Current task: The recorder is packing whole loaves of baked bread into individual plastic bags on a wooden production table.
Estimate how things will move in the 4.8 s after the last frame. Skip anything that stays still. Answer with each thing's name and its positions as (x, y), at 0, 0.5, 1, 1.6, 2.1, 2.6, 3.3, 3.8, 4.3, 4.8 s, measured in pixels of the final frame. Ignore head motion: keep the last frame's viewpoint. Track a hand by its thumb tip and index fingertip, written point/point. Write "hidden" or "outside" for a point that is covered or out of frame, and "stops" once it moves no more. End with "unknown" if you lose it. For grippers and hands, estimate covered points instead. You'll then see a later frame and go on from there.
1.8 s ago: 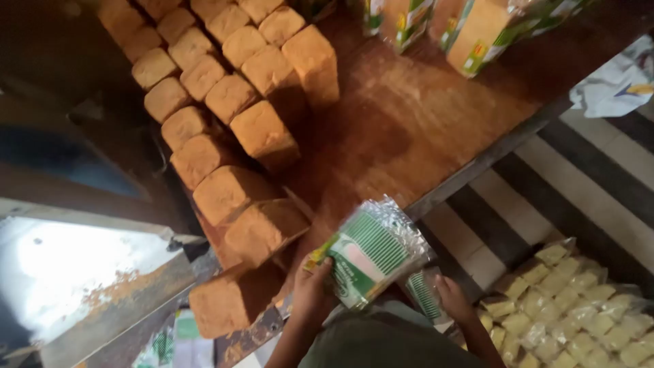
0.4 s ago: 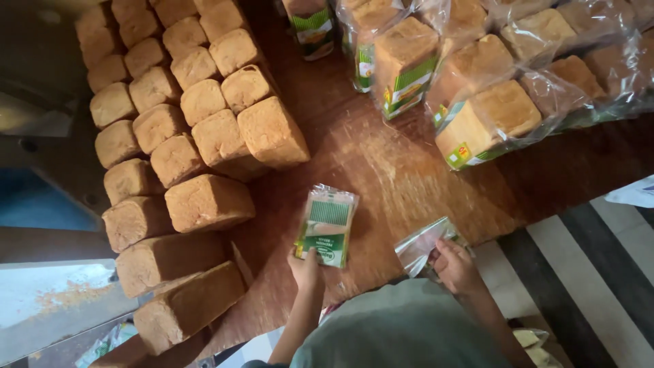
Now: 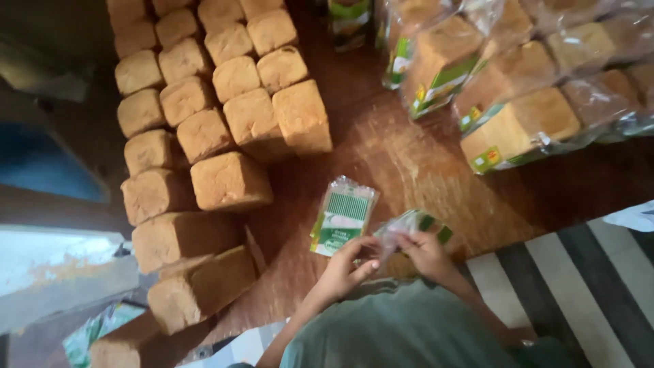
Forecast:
stack of green printed plastic bags: (343, 218) (343, 218) (343, 218) (359, 222) (499, 218) (550, 205) (535, 194) stops
green printed plastic bread bag: (411, 231) (375, 228) (287, 244) (274, 268) (290, 256) (315, 237) (328, 231) (326, 220) (301, 220) (335, 219)
left hand: (377, 265)/(379, 243) (351, 258)/(352, 256) (273, 286)/(271, 302) (284, 298)/(280, 297) (304, 275)/(295, 281) (323, 269)/(314, 262) (366, 252)/(362, 249) (308, 254)/(295, 269) (299, 238)/(293, 252) (327, 243)/(307, 220)
right hand: (399, 239)/(391, 235) (371, 258)/(372, 255) (377, 226)/(380, 213) (380, 208)/(385, 188) (539, 235)/(557, 237) (603, 205)/(625, 198) (408, 249)/(407, 230) (372, 202)/(382, 191) (316, 251)/(306, 237) (360, 220)/(357, 211)

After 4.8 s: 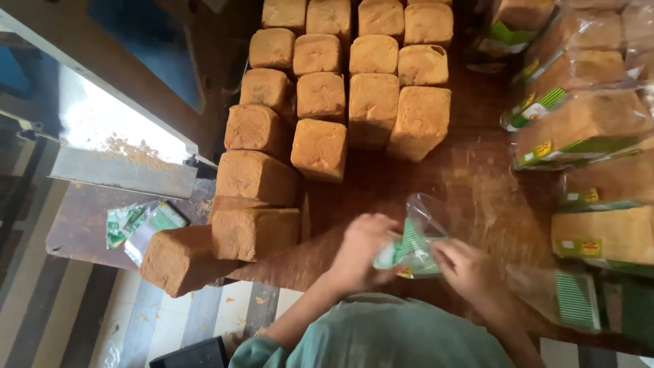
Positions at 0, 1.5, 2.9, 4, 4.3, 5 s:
green printed plastic bread bag: (414, 243) (432, 256) (446, 271) (449, 275) (424, 261) (418, 221)
golden bread loaf: (319, 150) (329, 152) (369, 168) (428, 209) stops
left hand: (398, 263)/(394, 233) (345, 191)/(313, 181) (372, 199)/(353, 160) (399, 296)/(392, 269) (392, 213)/(395, 225) (389, 169)/(392, 178)
right hand: (434, 255)/(434, 245) (488, 248)/(480, 248) (485, 283)/(480, 276) (508, 245)/(494, 246) (482, 204)/(473, 214) (450, 181)/(441, 185)

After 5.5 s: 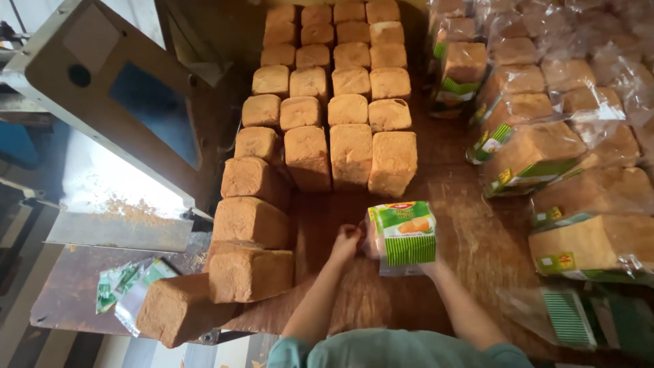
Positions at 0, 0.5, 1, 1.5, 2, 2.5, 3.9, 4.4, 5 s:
green printed plastic bread bag: (402, 235) (388, 238) (370, 334) (367, 350) (416, 272) (465, 213) (477, 221) stops
golden bread loaf: (399, 237) (384, 242) (366, 325) (373, 343) (439, 276) (505, 210) (479, 221) stops
green printed plastic bread bag: hidden hidden hidden hidden hidden hidden (517, 289) (493, 276) (376, 257)
left hand: (360, 226)/(359, 225) (347, 254)/(353, 241) (336, 335)/(334, 328) (332, 349)/(330, 345) (394, 291)/(385, 294) (437, 203)/(429, 206) (490, 278)/(491, 269) (464, 285)/(448, 285) (343, 270)/(331, 283)
right hand: (407, 230)/(401, 227) (406, 234)/(399, 226) (389, 334)/(381, 319) (388, 333)/(386, 332) (464, 315)/(452, 317) (538, 218)/(519, 207) (551, 311)/(547, 296) (522, 306)/(515, 299) (409, 270)/(418, 274)

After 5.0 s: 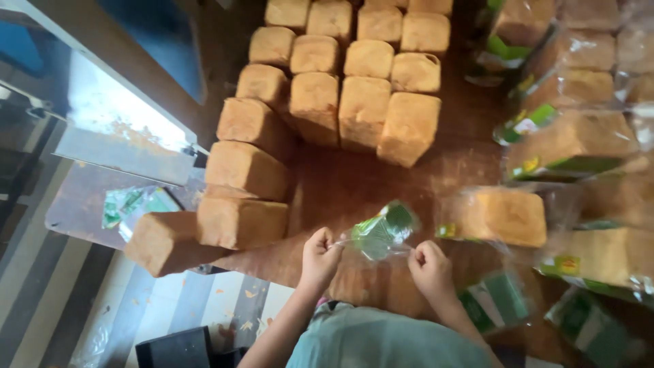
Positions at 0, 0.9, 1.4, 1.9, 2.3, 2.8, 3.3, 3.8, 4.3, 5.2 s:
green printed plastic bread bag: (380, 232) (382, 261) (393, 263) (398, 261) (386, 261) (419, 259) (411, 278) (378, 229) (379, 208) (383, 211)
golden bread loaf: (409, 129) (409, 129) (407, 131) (410, 132) (383, 178) (373, 194) (373, 194) (373, 194) (373, 194) (380, 212)
left hand: (344, 239)/(330, 250) (364, 191)/(358, 180) (419, 165)/(376, 151) (417, 164)/(376, 152) (393, 206)/(356, 188) (358, 246)/(337, 213) (363, 292)/(361, 279) (352, 193)/(350, 195) (354, 166)/(351, 172) (346, 218)/(349, 215)
right hand: (412, 250)/(420, 256) (414, 253)/(416, 249) (413, 275)/(414, 270) (410, 269)/(412, 266) (413, 267)/(417, 259) (446, 270)/(444, 267) (438, 250)/(433, 256) (411, 199)/(405, 198) (412, 176)/(407, 179) (391, 219)/(401, 205)

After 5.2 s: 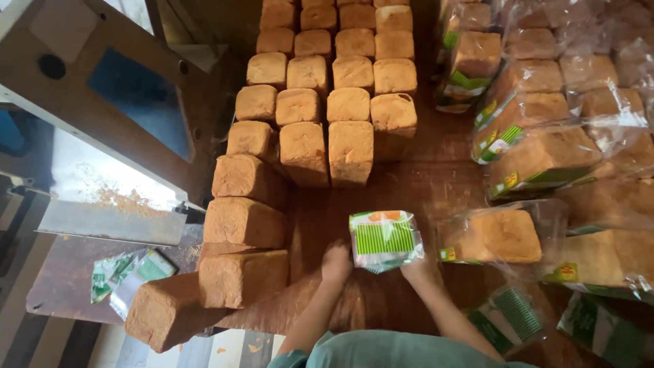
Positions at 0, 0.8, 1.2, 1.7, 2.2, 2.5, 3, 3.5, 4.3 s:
green printed plastic bread bag: (499, 237) (499, 237) (499, 237) (499, 237) (499, 237) (499, 237) (501, 166) (489, 86) (464, 66)
golden bread loaf: (501, 237) (501, 237) (501, 237) (501, 237) (501, 237) (501, 237) (503, 165) (491, 85) (464, 66)
green printed plastic bread bag: (384, 239) (325, 341) (353, 303) (397, 272) (480, 273) (503, 269) (491, 218) (487, 138) (462, 117)
golden bread loaf: (384, 241) (331, 343) (357, 305) (406, 277) (491, 276) (515, 270) (496, 214) (492, 132) (466, 112)
left hand: (349, 251)/(351, 248) (319, 328)/(314, 315) (320, 343)/(317, 336) (371, 271)/(358, 274) (446, 263)/(440, 264) (459, 260)/(458, 257) (381, 236)/(373, 219) (373, 244)/(371, 233) (361, 231)/(359, 226)
right hand: (393, 246)/(401, 231) (366, 332)/(367, 327) (368, 331)/(361, 327) (435, 282)/(431, 290) (536, 277)/(521, 267) (456, 325)/(521, 318) (455, 241)/(521, 238) (454, 158)/(513, 150) (424, 256)/(428, 241)

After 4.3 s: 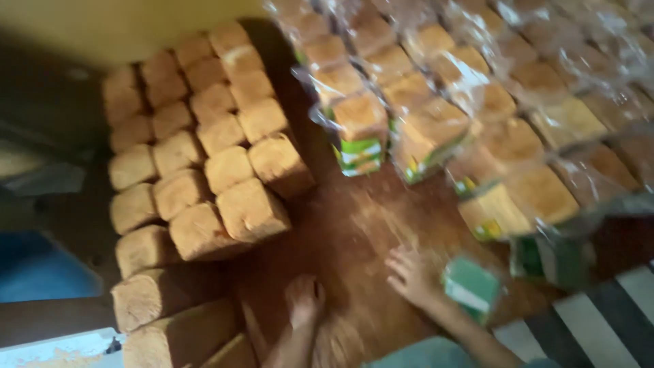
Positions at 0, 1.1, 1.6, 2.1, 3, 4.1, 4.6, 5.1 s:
green printed plastic bread bag: (471, 288) (378, 313) (380, 292) (401, 259) (361, 286) (398, 322) (371, 318) (363, 324)
left hand: (319, 284)/(315, 279) (365, 340)/(364, 325) (350, 349)/(337, 316) (359, 359)/(360, 357) (341, 328)/(338, 337) outside (296, 252)/(260, 250) (285, 232)/(243, 255)
right hand: (388, 283)/(385, 265) (394, 332)/(382, 309) (389, 308)/(393, 265) (433, 260)/(448, 229) (399, 277)/(402, 265) (414, 289)/(413, 295) (391, 297)/(392, 294) (388, 321)/(394, 322)

